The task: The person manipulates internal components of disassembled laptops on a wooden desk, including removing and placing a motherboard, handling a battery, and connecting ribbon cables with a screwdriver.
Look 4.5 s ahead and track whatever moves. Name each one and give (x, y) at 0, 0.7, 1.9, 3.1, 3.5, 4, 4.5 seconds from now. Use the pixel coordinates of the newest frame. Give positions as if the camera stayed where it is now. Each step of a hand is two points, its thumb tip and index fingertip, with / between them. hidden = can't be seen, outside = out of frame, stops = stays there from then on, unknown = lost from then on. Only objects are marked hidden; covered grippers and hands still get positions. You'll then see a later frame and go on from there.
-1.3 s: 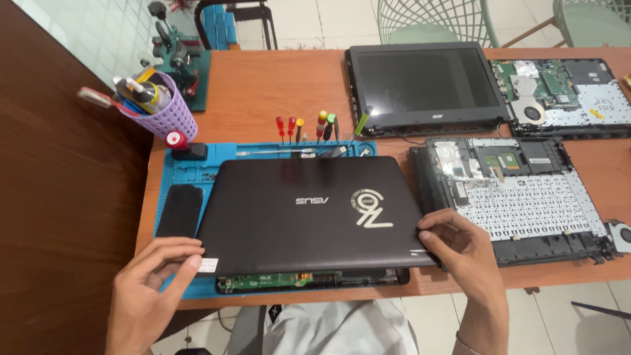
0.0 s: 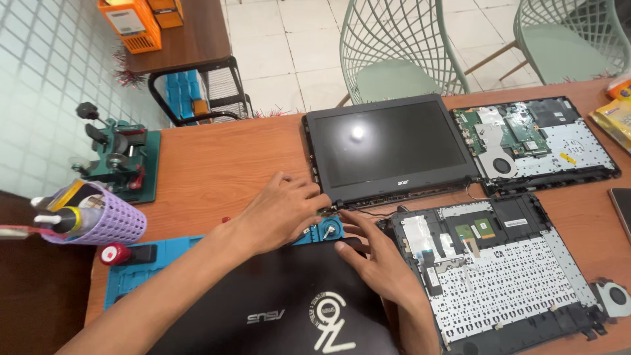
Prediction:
black ASUS laptop: (271, 311) (269, 315) (281, 309) (260, 308) (262, 275) (264, 276) (280, 290)
lime green screwdriver: hidden hidden outside (248, 320) (248, 201) (235, 203) outside
left hand: (318, 221)/(324, 203) (322, 216)/(317, 201) outside (232, 305)/(221, 298) (230, 192)/(223, 190) (223, 200)/(202, 179) (141, 338)/(155, 326)
right hand: (339, 246)/(343, 211) (336, 247)/(339, 214) (420, 312)/(399, 280) (355, 317)/(361, 283) (357, 312)/(363, 278) (355, 306)/(363, 272) (359, 296)/(363, 260)

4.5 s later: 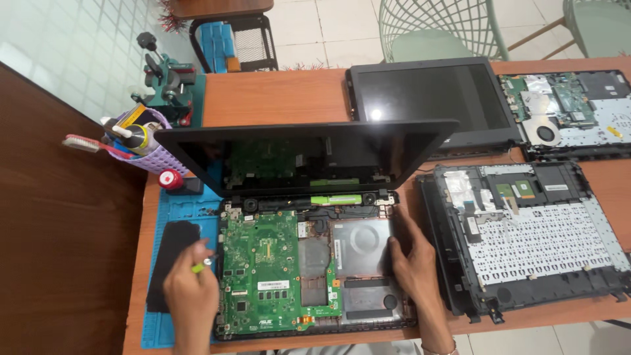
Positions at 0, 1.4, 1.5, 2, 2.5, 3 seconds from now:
lime green screwdriver: (199, 266) (163, 272) (156, 274) (137, 274) (137, 218) (145, 219)
left hand: (196, 247)/(205, 241) (163, 285)/(173, 276) (147, 289)/(160, 279) (131, 280)/(126, 278) (123, 219)/(128, 216) (127, 221)/(131, 217)
right hand: (393, 239)/(401, 206) (325, 244)/(325, 216) (293, 252)/(291, 225) (223, 248)/(217, 227) (226, 239)/(222, 218) (229, 246)/(224, 235)

